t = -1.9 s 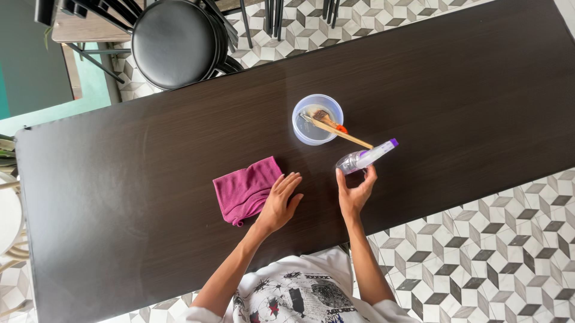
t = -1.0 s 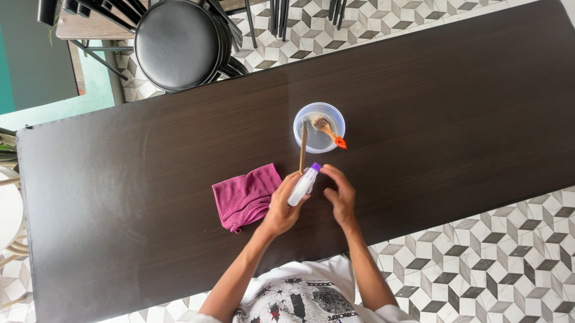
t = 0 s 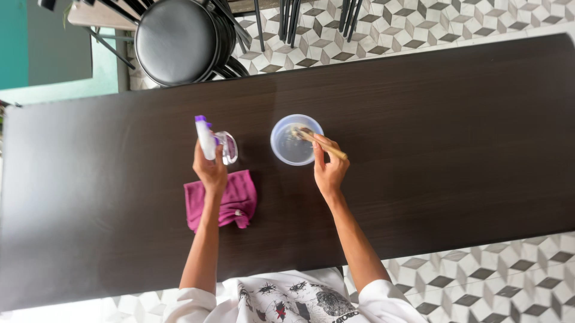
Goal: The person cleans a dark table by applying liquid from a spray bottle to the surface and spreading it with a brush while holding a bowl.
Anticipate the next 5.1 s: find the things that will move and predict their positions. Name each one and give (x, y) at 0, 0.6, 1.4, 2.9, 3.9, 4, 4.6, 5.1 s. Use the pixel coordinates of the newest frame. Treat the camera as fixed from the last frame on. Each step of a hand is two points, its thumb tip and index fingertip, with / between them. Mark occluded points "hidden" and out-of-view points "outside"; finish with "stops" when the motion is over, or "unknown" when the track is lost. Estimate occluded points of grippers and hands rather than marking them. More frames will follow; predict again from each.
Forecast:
translucent plastic bowl: (296, 140) (274, 146) (289, 168) (321, 211) (321, 211) (315, 210) (237, 250) (237, 248)
long wooden-handled brush: (323, 145) (312, 136) (338, 167) (378, 231) (366, 215) (370, 213) (317, 236) (316, 238)
small orange-tipped paintbrush: (305, 135) (283, 151) (290, 178) (322, 228) (321, 228) (316, 228) (242, 258) (242, 258)
left hand: (220, 145)/(207, 133) (264, 156)/(259, 153) (272, 175)/(262, 167) (302, 218)/(291, 204) (302, 219)/(291, 203) (296, 219)/(286, 203) (224, 268)/(219, 258) (224, 267)/(223, 255)
right hand: (316, 143)/(316, 135) (308, 136)/(305, 134) (328, 162)/(326, 158) (369, 221)/(367, 217) (354, 209)/(354, 204) (358, 207)/(358, 200) (315, 232)/(313, 226) (317, 234)/(314, 230)

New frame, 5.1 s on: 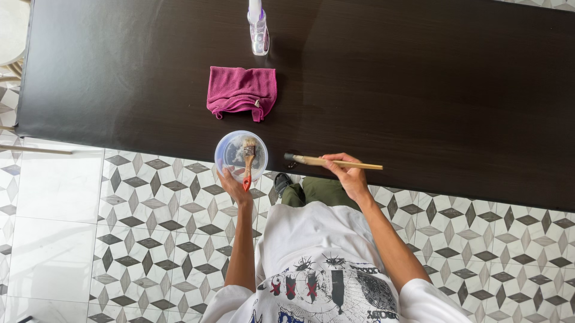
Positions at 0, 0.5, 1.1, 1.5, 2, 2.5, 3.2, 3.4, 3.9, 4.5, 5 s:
translucent plastic bowl: (241, 156) (241, 154) (237, 152) (232, 153) (229, 147) (245, 146) (250, 145) (252, 145) stops
long wooden-handled brush: (333, 162) (338, 163) (321, 157) (326, 150) (319, 158) (331, 158) (337, 148) (333, 156) (348, 154) (339, 153) (351, 150)
small orange-tipped paintbrush: (249, 162) (248, 160) (244, 159) (240, 158) (238, 154) (252, 152) (257, 152) stops
left hand: (223, 170)/(223, 161) (227, 167)/(223, 157) (224, 167)/(220, 159) (218, 167)/(213, 158) (217, 161)/(213, 152) (234, 158)/(228, 150) (236, 155)/(230, 151) (241, 154)/(232, 150) stops
right hand: (330, 163)/(328, 159) (333, 161)/(335, 159) (320, 155)/(318, 154) (324, 150)/(320, 148) (316, 160)/(315, 156) (326, 158)/(325, 155) (333, 147)/(331, 145) (331, 152)/(329, 150) (345, 151)/(344, 149) (337, 150)/(334, 148) (346, 148)/(343, 145)

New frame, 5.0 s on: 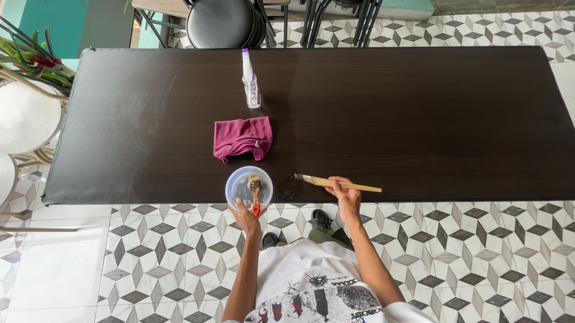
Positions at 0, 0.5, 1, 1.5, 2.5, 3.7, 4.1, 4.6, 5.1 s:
translucent plastic bowl: (249, 189) (248, 189) (249, 187) (253, 185) (255, 184) (248, 179) stops
long wooden-handled brush: (338, 183) (332, 178) (326, 178) (326, 182) (325, 185) (343, 181) (354, 191) (354, 208) (367, 207)
small orange-tipped paintbrush: (255, 195) (255, 194) (256, 192) (260, 191) (262, 189) (254, 185) (254, 184) stops
left hand: (238, 200)/(231, 197) (238, 200)/(232, 196) (240, 197)/(232, 194) (246, 194)/(235, 193) (243, 191)/(236, 188) (234, 186)/(228, 180) (233, 185)/(230, 181) stops
right hand: (333, 182)/(330, 179) (326, 177)/(324, 172) (320, 178)/(320, 174) (320, 181)/(319, 176) (319, 184)/(317, 180) (340, 180)/(337, 175) (349, 190)/(347, 186) (349, 208)/(347, 204) (358, 207)/(359, 202)

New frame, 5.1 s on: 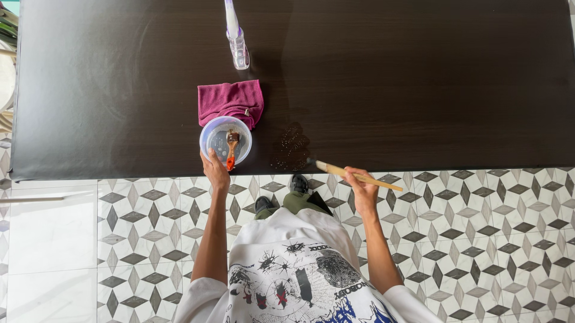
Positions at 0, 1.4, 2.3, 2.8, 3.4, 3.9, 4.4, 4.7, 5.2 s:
long wooden-handled brush: (354, 175) (346, 177) (321, 183) (342, 188) (359, 180) (344, 182) (339, 187) (349, 179) (330, 175)
right hand: (345, 175)/(346, 170) (337, 176)/(334, 169) (312, 182)/(309, 176) (331, 186)/(328, 180) (348, 177)/(346, 171) (334, 180)/(331, 173) (330, 181)/(326, 176) (339, 174)/(335, 168) (321, 173)/(319, 164)

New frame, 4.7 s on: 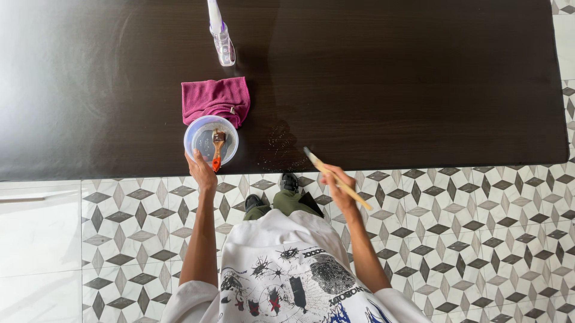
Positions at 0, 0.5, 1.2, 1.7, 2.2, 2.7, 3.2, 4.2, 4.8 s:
translucent plastic bowl: (211, 141) (210, 141) (209, 143) (210, 143) (208, 145) (201, 148) (203, 148) (214, 143) (212, 144)
long wooden-handled brush: (337, 179) (318, 175) (332, 175) (326, 173) (328, 176) (332, 171) (324, 165) (322, 161) (316, 158)
left hand: (194, 150)/(192, 144) (194, 151)/(192, 144) (193, 152)/(190, 145) (194, 153)/(191, 146) (193, 154)/(191, 148) (185, 159)/(187, 153) (187, 158)/(186, 151) (198, 150)/(192, 141) (195, 152)/(191, 142)
right hand: (326, 173)/(323, 167) (309, 173)/(307, 163) (322, 170)/(319, 162) (319, 170)/(316, 161) (318, 172)/(314, 163) (318, 168)/(313, 160) (313, 161)/(310, 152) (312, 154)/(314, 144) (309, 150)/(312, 139)

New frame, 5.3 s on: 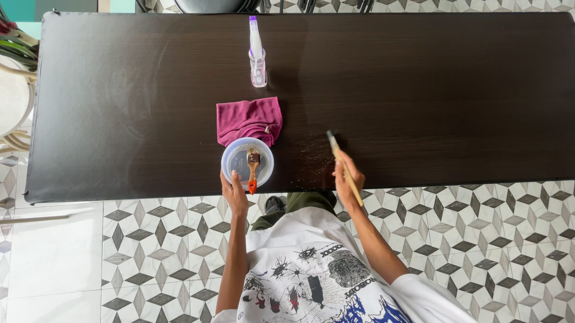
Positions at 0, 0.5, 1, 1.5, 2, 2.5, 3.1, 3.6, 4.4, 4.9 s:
translucent plastic bowl: (247, 162) (246, 162) (245, 163) (252, 164) (260, 160) (269, 150) (263, 160) (262, 164) (253, 177) (254, 174)
long wooden-handled brush: (345, 169) (333, 169) (320, 169) (327, 161) (352, 152) (349, 151) (321, 149) (328, 136) (318, 136) (339, 144)
small orange-tipped paintbrush: (252, 170) (252, 170) (251, 170) (256, 171) (265, 167) (276, 157) (269, 166) (268, 171) (260, 183) (260, 181)
left hand: (233, 172)/(227, 163) (233, 172)/(227, 163) (228, 173)/(230, 165) (233, 175)/(234, 163) (240, 174)/(242, 159) (254, 164)/(250, 154) (249, 174)/(240, 167) (247, 179)/(238, 171) (240, 192)/(232, 186) (239, 189)/(234, 182)
right hand: (336, 162)/(337, 151) (326, 163)/(324, 153) (311, 166)/(309, 155) (319, 154)/(318, 144) (346, 144)/(345, 134) (341, 146)/(341, 136) (313, 145)/(312, 133) (320, 131)/(321, 120) (310, 130)/(311, 118) (330, 138)/(332, 126)

